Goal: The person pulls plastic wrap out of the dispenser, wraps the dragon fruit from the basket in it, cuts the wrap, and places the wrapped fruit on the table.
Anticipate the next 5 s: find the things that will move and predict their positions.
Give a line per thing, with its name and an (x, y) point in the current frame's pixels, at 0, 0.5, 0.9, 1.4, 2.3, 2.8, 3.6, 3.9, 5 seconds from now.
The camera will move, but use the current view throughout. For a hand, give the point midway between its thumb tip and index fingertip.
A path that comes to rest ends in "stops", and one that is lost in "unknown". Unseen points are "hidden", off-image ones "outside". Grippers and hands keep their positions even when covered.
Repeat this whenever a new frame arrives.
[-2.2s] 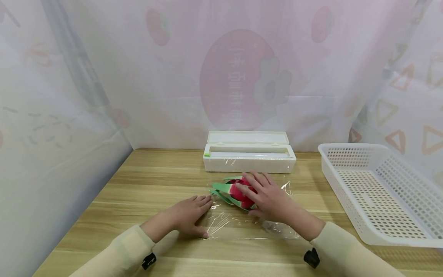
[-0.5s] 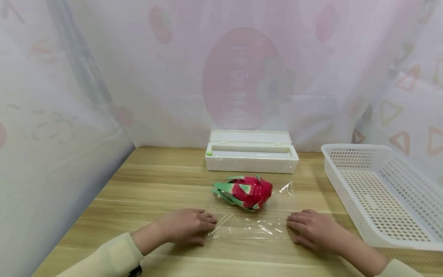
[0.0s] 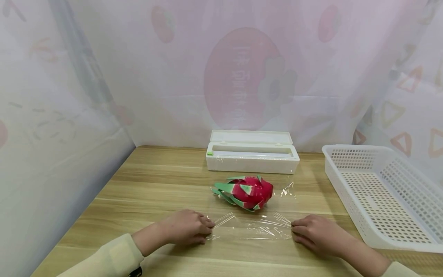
clear plastic wrap sheet: (252, 212) (252, 212) (252, 212) (253, 210) (251, 198) (248, 197) (246, 196) (247, 195) (248, 192)
left hand: (203, 237) (205, 234) (201, 234) (205, 226) (206, 199) (205, 197) (205, 193) (207, 187) (223, 175)
right hand: (286, 234) (286, 234) (285, 232) (289, 223) (281, 194) (269, 184) (256, 185) (255, 192) (254, 197)

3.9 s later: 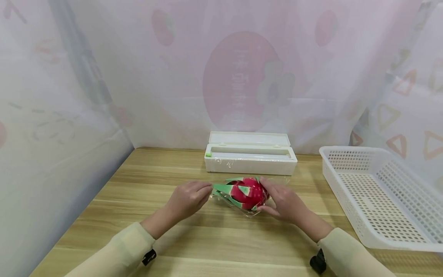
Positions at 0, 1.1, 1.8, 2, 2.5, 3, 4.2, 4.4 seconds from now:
clear plastic wrap sheet: (245, 196) (247, 193) (247, 192) (247, 192) (247, 192) (247, 189) (248, 186) (248, 185)
left hand: (206, 189) (221, 176) (223, 183) (227, 187) (229, 193) (230, 194) (231, 190) (231, 189)
right hand: (253, 193) (253, 198) (253, 197) (253, 197) (252, 196) (249, 191) (249, 184) (249, 186)

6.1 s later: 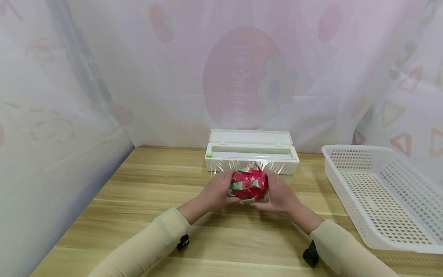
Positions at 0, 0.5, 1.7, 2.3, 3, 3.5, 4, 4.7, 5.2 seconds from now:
left hand: (233, 185) (232, 185) (228, 190) (226, 192) (236, 185) (238, 189) (237, 188) (236, 184) (234, 182)
right hand: (249, 186) (250, 187) (249, 184) (246, 183) (246, 183) (245, 185) (252, 181) (244, 185) (242, 181)

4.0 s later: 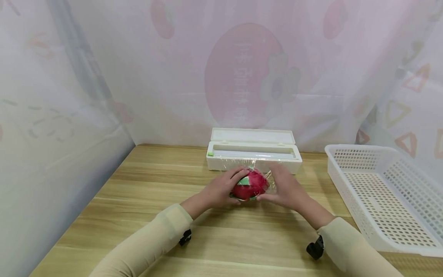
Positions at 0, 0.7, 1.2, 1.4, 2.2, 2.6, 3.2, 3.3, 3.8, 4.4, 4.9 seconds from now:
left hand: (239, 187) (238, 183) (236, 181) (234, 180) (232, 179) (231, 180) (231, 181) (230, 180) (231, 178) (229, 175) (226, 173)
right hand: (254, 180) (246, 184) (244, 180) (244, 179) (240, 177) (238, 178) (239, 180) (239, 180) (240, 176) stops

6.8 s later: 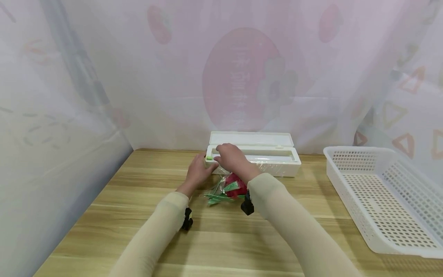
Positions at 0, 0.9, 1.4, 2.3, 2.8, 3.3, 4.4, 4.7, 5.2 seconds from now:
green slide cutter: (209, 158) (208, 158) (209, 160) (212, 160) hidden hidden (229, 159) (232, 159) (241, 159)
right hand: (209, 155) (206, 162) (207, 160) (211, 159) (215, 159) (222, 159) (228, 158) (232, 159) (239, 160)

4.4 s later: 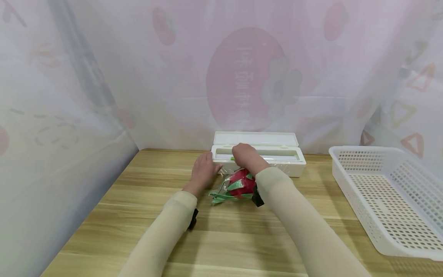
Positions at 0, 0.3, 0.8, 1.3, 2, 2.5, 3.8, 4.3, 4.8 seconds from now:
green slide cutter: (233, 159) (236, 159) (244, 159) (251, 159) (253, 159) (256, 159) (276, 160) (280, 160) (281, 160)
right hand: (232, 158) (236, 159) (242, 160) (248, 159) (250, 160) (253, 159) (273, 160) (276, 160) (277, 161)

